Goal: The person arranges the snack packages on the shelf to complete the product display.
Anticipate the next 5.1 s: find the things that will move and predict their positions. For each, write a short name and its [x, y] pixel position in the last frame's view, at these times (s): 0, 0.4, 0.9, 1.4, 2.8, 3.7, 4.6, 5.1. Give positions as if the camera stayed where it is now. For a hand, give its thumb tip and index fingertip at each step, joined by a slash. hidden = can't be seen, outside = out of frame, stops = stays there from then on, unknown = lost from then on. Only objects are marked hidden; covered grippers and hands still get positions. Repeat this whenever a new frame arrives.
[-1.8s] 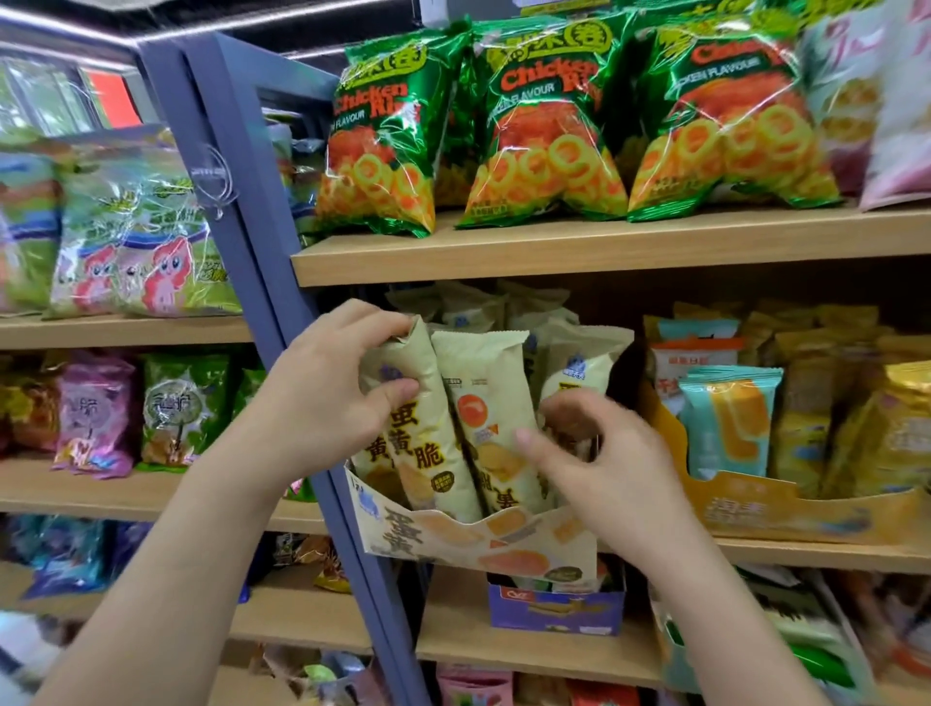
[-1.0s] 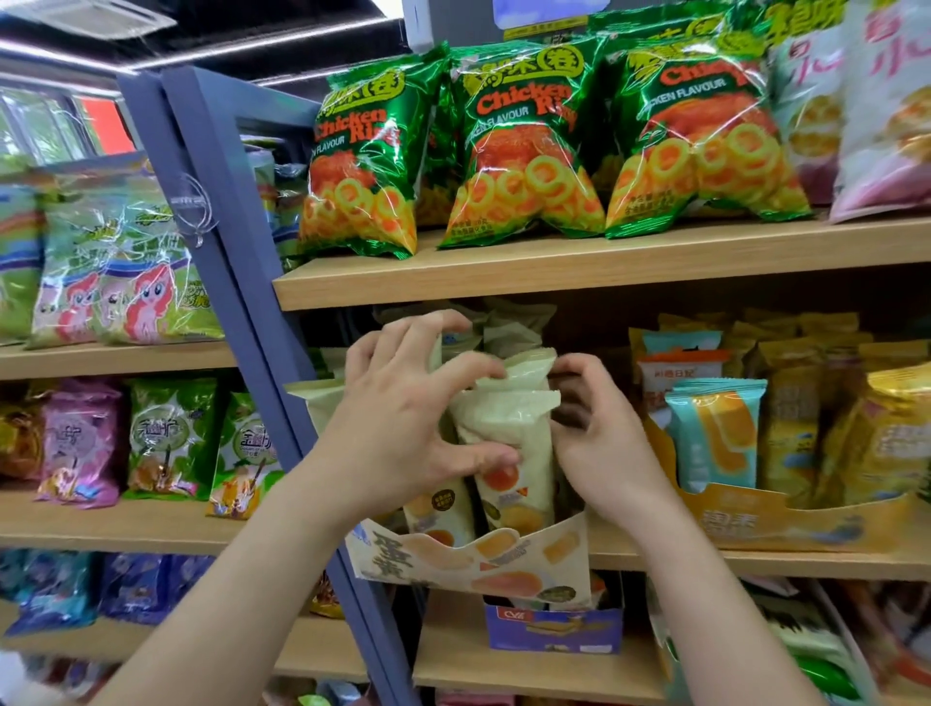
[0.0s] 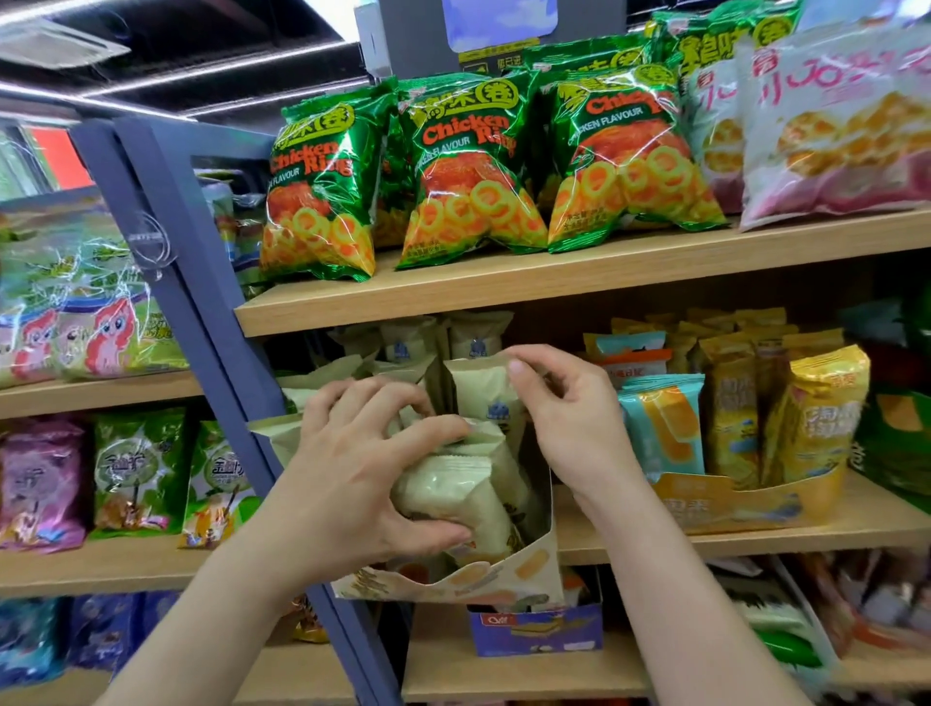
cream cardboard snack display box: [458, 581] [458, 581] [458, 581] [458, 581] [434, 539] [457, 532] [768, 476] [768, 476]
cream egg-yolk crisp packet: [412, 501] [404, 482] [396, 460] [440, 472] [366, 453] [412, 432] [405, 423] [405, 423]
cream snack packet with yolk picture: [458, 507] [489, 456] [478, 456] [514, 439] hidden [500, 392] [500, 392] hidden
cream egg-yolk crisp packet: [492, 454] [492, 395] [486, 383] hidden [473, 440] hidden hidden hidden
cream egg-yolk crisp packet: [489, 400] [458, 369] [465, 357] hidden hidden hidden hidden hidden
left hand: [471, 532]/[464, 428] [505, 472]/[463, 396] [411, 480]/[391, 350] [445, 513]/[435, 392] [349, 432]/[338, 392] [426, 502]/[422, 465] [646, 541]/[650, 531] outside
right hand: [513, 359]/[493, 348] [451, 484]/[479, 350] [462, 477]/[534, 372] [517, 452]/[557, 383] [470, 451]/[472, 391] [418, 458]/[402, 363] [815, 499]/[799, 475] outside

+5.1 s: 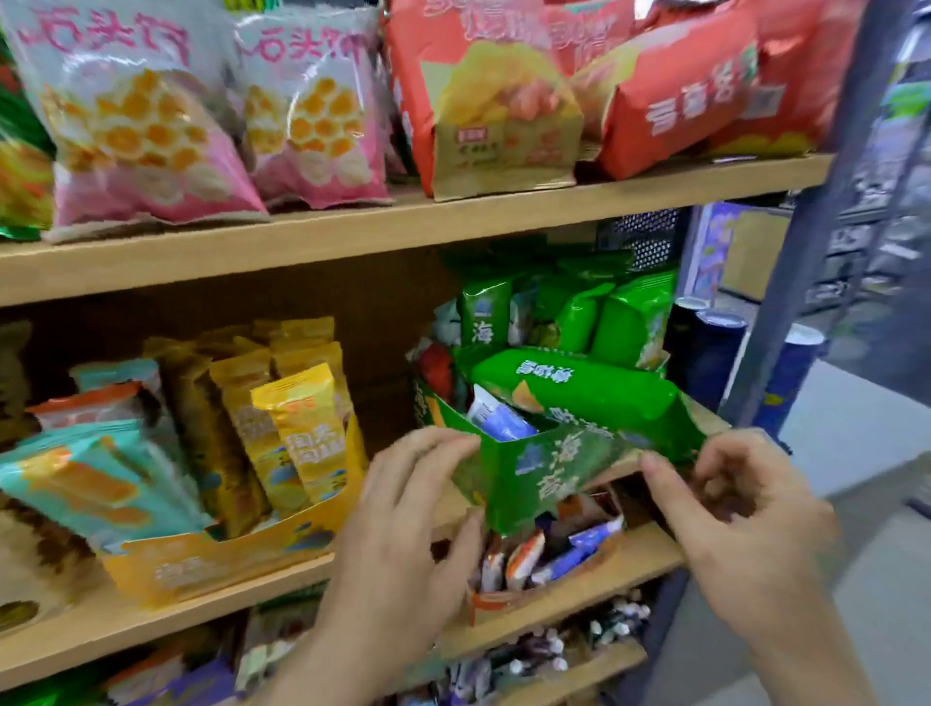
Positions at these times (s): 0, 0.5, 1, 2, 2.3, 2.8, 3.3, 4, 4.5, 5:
green seaweed crisp packet: [582, 393] [632, 314] [812, 263] [842, 221] [708, 263] [706, 252] [758, 231] [723, 283] [662, 308] [600, 345]
green cardboard seaweed display box: [531, 463] [531, 463] [596, 435] [582, 445] [600, 440] [618, 435] [637, 429] [596, 456] [608, 465] [608, 465]
bunch of blue, white and red wafer packets: [499, 416] [499, 416] [499, 416] hidden hidden hidden [536, 421] [535, 427] [525, 400] [506, 365]
left hand: [481, 509]/[479, 436] [562, 380]/[559, 289] [647, 397]/[623, 348] [553, 364]/[548, 292] [543, 330]/[547, 284] [571, 361]/[519, 284] [563, 400]/[561, 390] [532, 436]/[547, 396] [519, 411]/[540, 375] [512, 403]/[517, 334]
right hand: [630, 448]/[683, 466] [663, 305]/[708, 250] [897, 253]/[894, 214] [918, 218]/[917, 176] [733, 260]/[741, 205] [704, 245]/[728, 184] [686, 281]/[734, 216] [654, 312]/[684, 267] [616, 342]/[632, 316] [559, 394]/[624, 296]

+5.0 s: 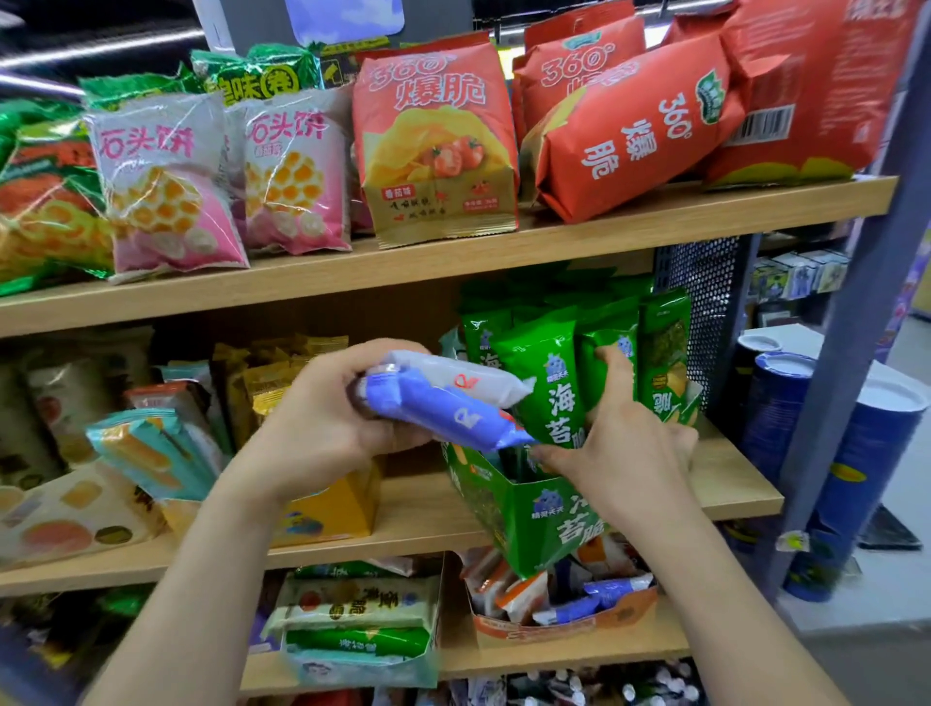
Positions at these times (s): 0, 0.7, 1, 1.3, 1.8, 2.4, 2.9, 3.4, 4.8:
green seaweed crisp packet: [550, 390] [575, 378] stops
green cardboard seaweed display box: [531, 509] [531, 509] [531, 509] [510, 503] [530, 492] [572, 460] stops
bunch of blue, white and red wafer packets: [444, 400] [435, 427] [505, 447] [546, 464] [605, 445] [597, 434] [548, 475] [576, 509] outside
teal egg-roll snack packet: hidden [435, 356] [435, 356] [435, 356] [438, 346] [366, 365] [374, 482] [462, 539] outside
teal egg-roll snack packet: hidden hidden hidden hidden hidden hidden [434, 381] [445, 363] outside
left hand: [437, 438]/[446, 374] [434, 470]/[426, 425] [505, 487]/[502, 393] [461, 463]/[484, 406] [496, 348]/[501, 347] [326, 349]/[317, 346] [307, 356]/[303, 376] [433, 352]/[438, 342] outside
right hand: [524, 433]/[611, 337] [560, 399]/[614, 327] [479, 480]/[488, 395] [522, 495]/[535, 418] [587, 452]/[589, 401] [593, 417]/[682, 303] [514, 491]/[504, 456] [515, 557]/[534, 457] outside/[515, 669]

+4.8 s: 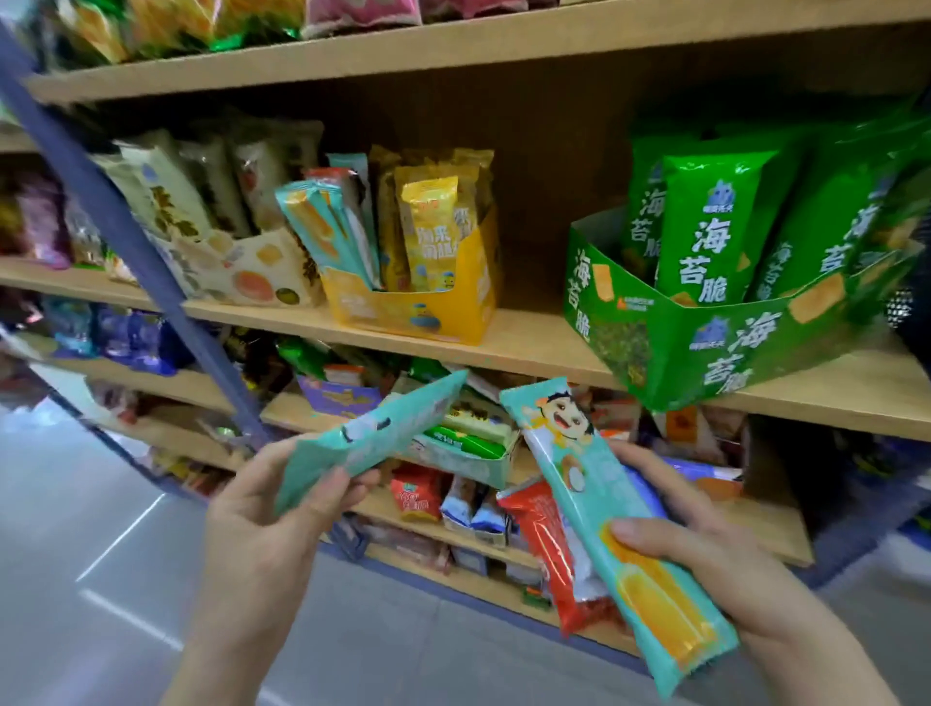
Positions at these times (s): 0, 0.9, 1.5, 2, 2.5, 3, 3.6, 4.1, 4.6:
green cardboard seaweed display box: [698, 335] [698, 335] [698, 335] [698, 335] [698, 335] [688, 324] [700, 306] stops
bunch of blue, white and red wafer packets: [582, 539] [515, 487] [509, 471] [505, 466] [527, 444] [630, 332] [639, 344] [628, 331] [620, 320]
teal egg-roll snack packet: [614, 531] [486, 465] [459, 441] [451, 432] [465, 410] [544, 328] [590, 356] [569, 342] [535, 288]
teal egg-roll snack packet: [371, 440] [452, 437] [477, 437] [460, 439] stops
red and white wafer packet: hidden hidden hidden hidden hidden hidden hidden [570, 209] [477, 250]
left hand: [358, 477]/[342, 442] [406, 430]/[425, 408] [438, 408]/[446, 398] [467, 444]/[479, 440] [492, 454]/[507, 440] [600, 239]/[620, 249] [601, 260]/[607, 256] [524, 208]/[544, 188] [450, 242]/[453, 240]
right hand: [638, 586]/[588, 450] [501, 476]/[531, 448] [465, 466]/[557, 439] [458, 459]/[503, 427] [471, 435]/[495, 412] [561, 380]/[578, 318] [580, 387]/[595, 346] [564, 372]/[578, 326] [550, 323]/[566, 285]

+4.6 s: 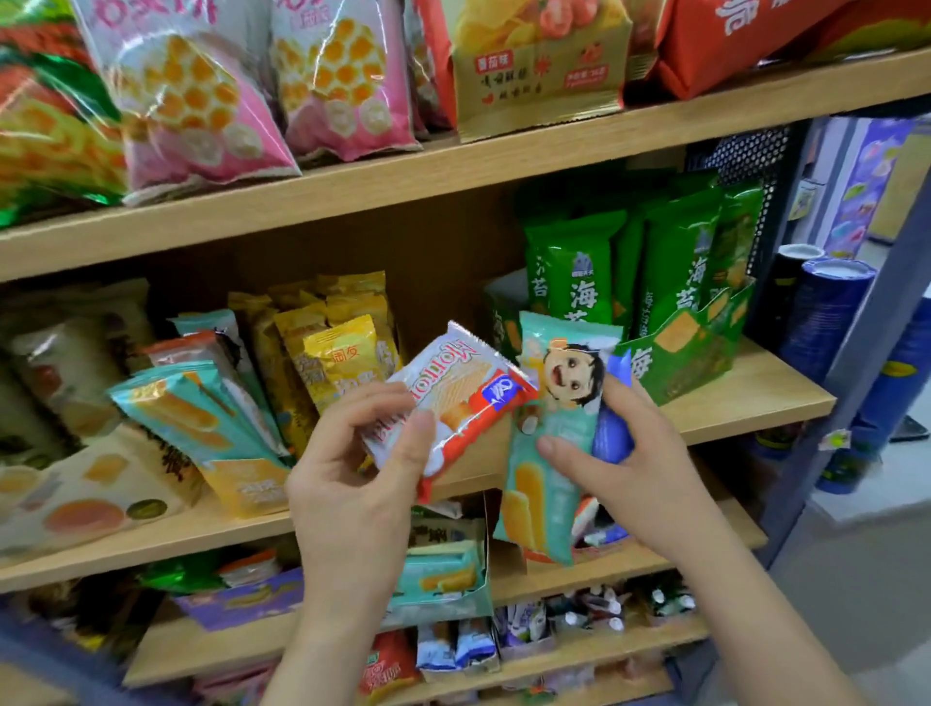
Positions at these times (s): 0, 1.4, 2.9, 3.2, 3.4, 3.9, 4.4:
bunch of blue, white and red wafer packets: [611, 422] [644, 675] outside outside outside [96, 694] [228, 592]
teal egg-roll snack packet: [553, 437] [490, 635] outside [292, 679] [277, 639] [285, 662] [293, 687]
red and white wafer packet: [448, 403] [436, 608] outside outside outside hidden hidden
purple cardboard wafer box: [244, 600] [244, 600] [244, 600] [244, 600] [244, 600] [259, 613] [216, 653]
left hand: [418, 407]/[411, 398] [425, 624]/[410, 582] outside/[248, 680] outside/[137, 693] outside/[108, 689] outside/[96, 650] [202, 630]/[221, 577]
right hand: [536, 445]/[542, 402] [644, 656]/[714, 598] [281, 672]/[283, 687] [283, 675]/[290, 577] [288, 637]/[288, 540] [248, 673]/[247, 679] [297, 704]/[300, 650]

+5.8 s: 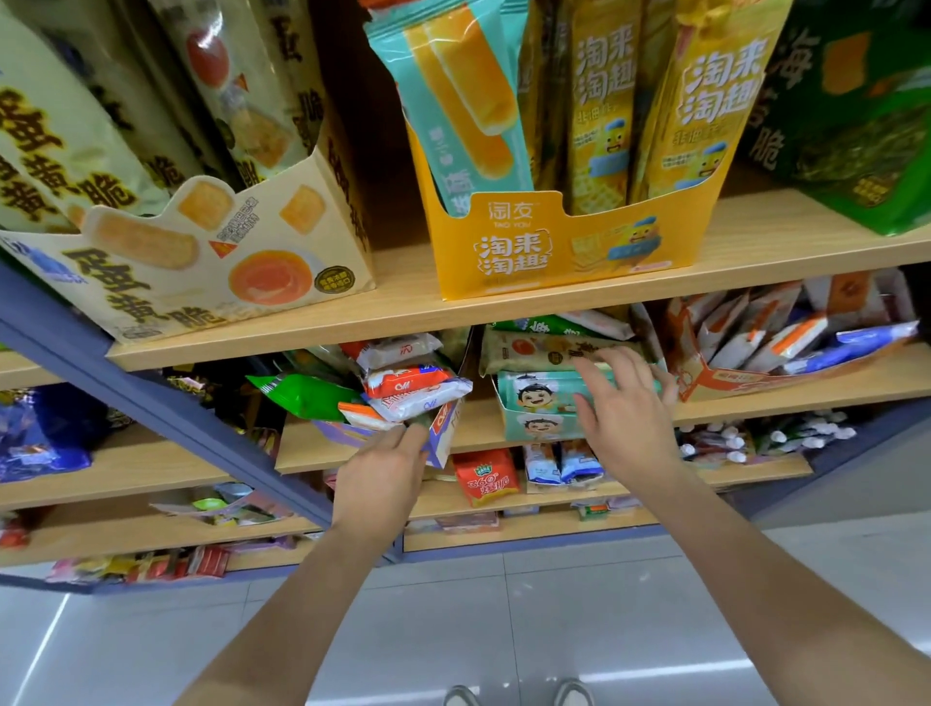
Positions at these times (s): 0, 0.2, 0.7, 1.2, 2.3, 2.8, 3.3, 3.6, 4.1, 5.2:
green seaweed crisp packet: hidden hidden outside outside outside outside outside [911, 65] outside outside
teal egg-roll snack packet: [579, 389] [575, 390] [605, 384] [605, 384] [605, 384] [605, 384] [605, 384] [605, 384] [605, 384] hidden
purple cardboard wafer box: [390, 437] [392, 433] [436, 426] hidden hidden hidden hidden hidden hidden hidden
left hand: [413, 478]/[414, 458] [446, 474]/[449, 462] [592, 382]/[610, 370] [905, 207]/[916, 183] outside outside outside outside outside outside
right hand: [586, 400]/[585, 370] [635, 399]/[628, 382] [719, 340]/[707, 320] outside outside unknown

